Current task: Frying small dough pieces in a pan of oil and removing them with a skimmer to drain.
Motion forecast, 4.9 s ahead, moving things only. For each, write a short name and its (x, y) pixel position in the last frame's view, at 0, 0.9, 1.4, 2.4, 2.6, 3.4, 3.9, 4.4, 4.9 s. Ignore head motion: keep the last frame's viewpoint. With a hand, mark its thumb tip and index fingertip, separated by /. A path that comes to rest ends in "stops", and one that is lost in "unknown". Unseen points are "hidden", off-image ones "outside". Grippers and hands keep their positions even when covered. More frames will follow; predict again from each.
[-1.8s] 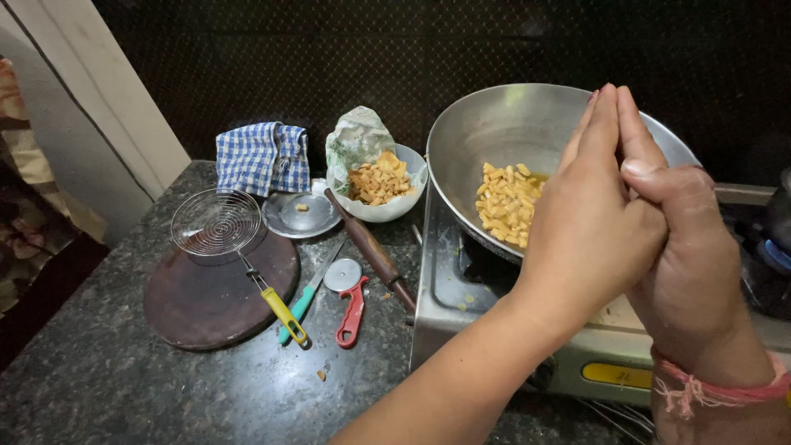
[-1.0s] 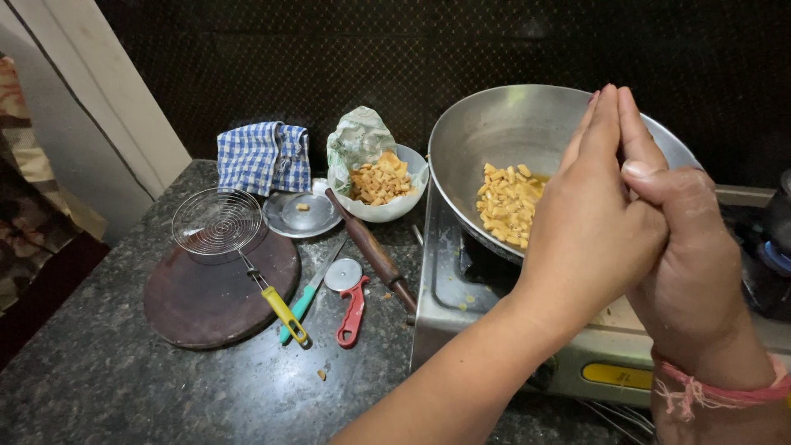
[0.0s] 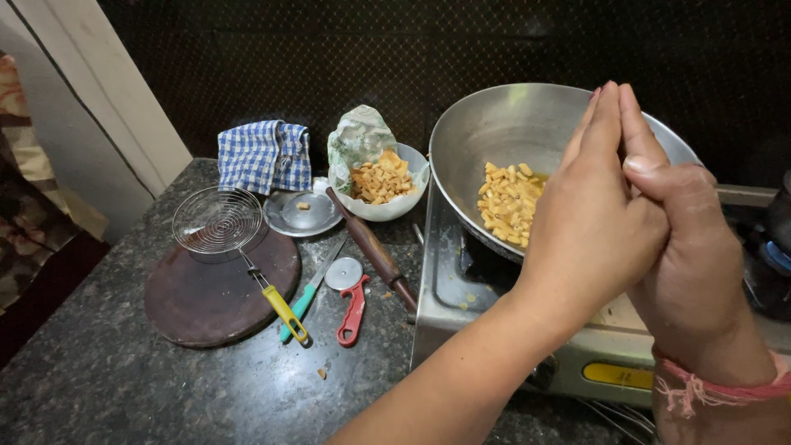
wire skimmer with yellow handle: (241, 251) (241, 251) (241, 251) (241, 251) (241, 251) (241, 251) (451, 177) outside outside
left hand: (642, 175)/(602, 82) (639, 175)/(601, 92) (638, 177)/(601, 84) (570, 80)/(568, 46) (541, 76)/(553, 44) (441, 69)/(447, 60) (443, 71)/(449, 61) outside outside
right hand: (649, 163)/(614, 104) (650, 164)/(608, 108) (649, 165)/(606, 112) (638, 94)/(586, 80) (599, 96)/(558, 84) (465, 136)/(460, 120) (471, 200)/(473, 190) (611, 17)/(613, 17) (711, 40)/(723, 40)

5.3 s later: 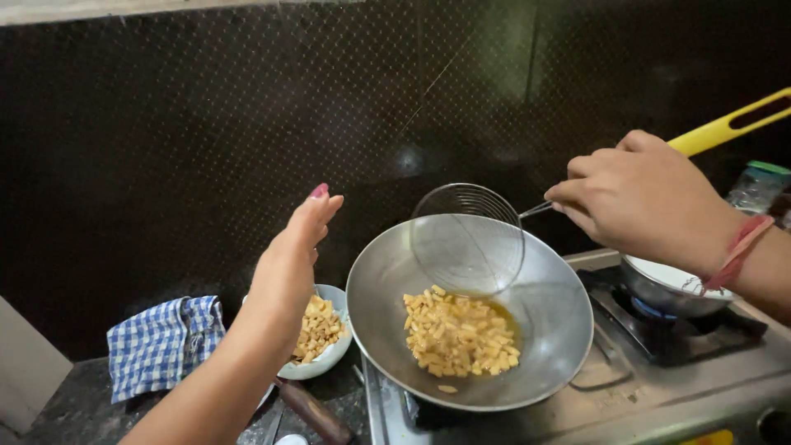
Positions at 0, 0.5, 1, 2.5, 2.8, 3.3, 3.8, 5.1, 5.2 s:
wire skimmer with yellow handle: (524, 215) (547, 233) (535, 236) (538, 224) (564, 264) (527, 233) (503, 280) (525, 280) (519, 281)
left hand: (310, 205)/(336, 201) (329, 211)/(349, 204) (345, 206)/(361, 198) (329, 202)/(353, 215) (328, 205)/(354, 217) (328, 208)/(351, 222) (327, 206)/(353, 218) (323, 214)/(352, 228) (321, 213)/(350, 229)
right hand: (557, 214)/(555, 203) (580, 240)/(583, 236) (571, 242)/(557, 229) (583, 220)/(573, 217) (599, 254)/(589, 250) (557, 243)/(552, 226) (551, 277)/(538, 269) (565, 274)/(552, 270) (557, 281)/(545, 276)

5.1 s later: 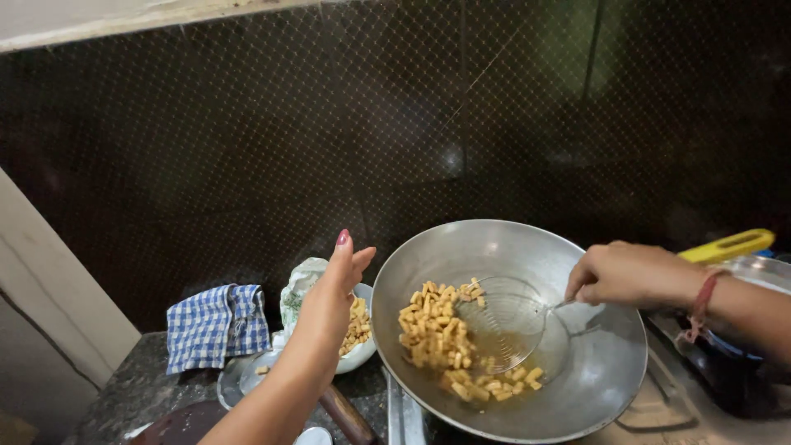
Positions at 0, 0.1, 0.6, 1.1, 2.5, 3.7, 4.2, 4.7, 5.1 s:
wire skimmer with yellow handle: (550, 308) (543, 309) (559, 283) (569, 244) (624, 249) (549, 307) (551, 273) (541, 272) (558, 260)
left hand: (342, 241)/(368, 253) (340, 240)/(367, 254) (330, 243)/(367, 259) (332, 245)/(366, 260) (332, 248)/(368, 263) (328, 256)/(363, 269) stops
right hand: (587, 298)/(572, 294) (578, 305)/(565, 299) (587, 279)/(581, 274) (610, 244)/(598, 240) (660, 235)/(635, 237) (574, 301)/(564, 298) (577, 269)/(569, 260) (571, 269)/(562, 259) (592, 263)/(573, 247)

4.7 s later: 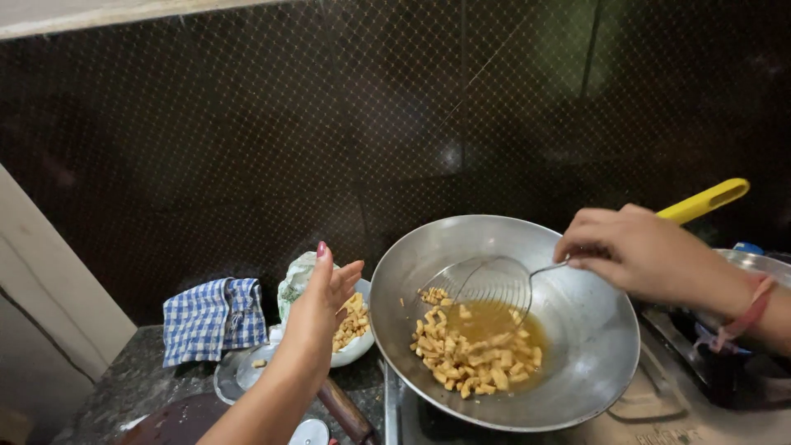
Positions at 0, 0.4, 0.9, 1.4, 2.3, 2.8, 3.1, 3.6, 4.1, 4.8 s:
wire skimmer with yellow handle: (535, 272) (552, 259) (547, 232) (537, 238) (597, 260) (548, 267) (569, 248) (551, 277) (563, 248) (536, 271)
right hand: (564, 268)/(556, 259) (586, 263)/(566, 247) (587, 236)/(571, 229) (572, 238)/(558, 233) (633, 252)/(617, 247) (581, 278)/(559, 256) (610, 236)/(595, 233) (585, 279)/(567, 262) (591, 250)/(581, 241) (571, 268)/(566, 261)

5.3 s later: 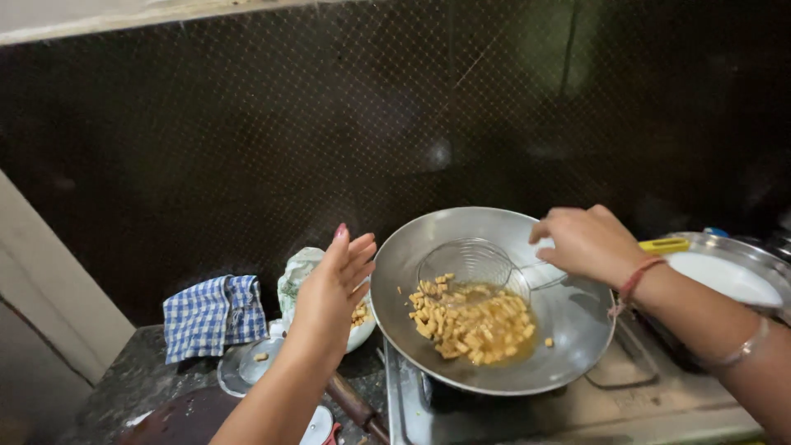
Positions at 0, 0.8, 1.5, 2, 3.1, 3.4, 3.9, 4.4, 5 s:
wire skimmer with yellow handle: (523, 268) (463, 299) stops
left hand: (338, 234)/(371, 242) (466, 417)/(465, 356) outside/(498, 437) outside outside outside outside outside outside
right hand: (543, 258)/(535, 245) (497, 385)/(497, 343) outside outside outside outside outside outside outside

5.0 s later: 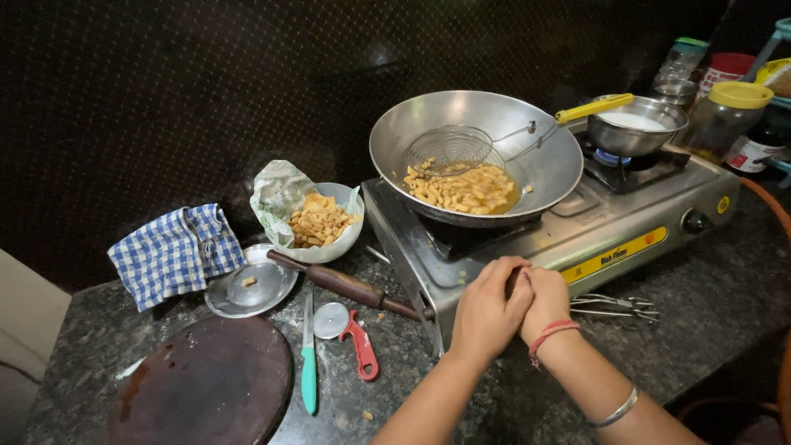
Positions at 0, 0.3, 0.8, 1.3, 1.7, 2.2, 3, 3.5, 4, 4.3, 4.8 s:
wire skimmer with yellow handle: (498, 140) (498, 140) (498, 140) (498, 140) (498, 140) (503, 139) (507, 136) (536, 53) (521, 111) (510, 111) (520, 91)
left hand: (526, 275)/(524, 263) (525, 275)/(523, 261) (525, 274)/(524, 262) (527, 268)/(526, 256) (566, 203)/(560, 194) (436, 118)/(430, 123) (379, 86)/(383, 106) (369, 91)/(375, 109) (368, 94)/(375, 115) (363, 98)/(375, 118) (356, 104)/(371, 123)
right hand: (513, 279)/(512, 286) (515, 276)/(511, 284) (513, 279)/(514, 287) (517, 271)/(516, 279) (546, 261)/(538, 255) (522, 152)/(509, 133) (545, 129)/(536, 127) (561, 34)/(568, 24) (549, 94)/(547, 85) (540, 96)/(535, 88) (554, 61)/(550, 56)

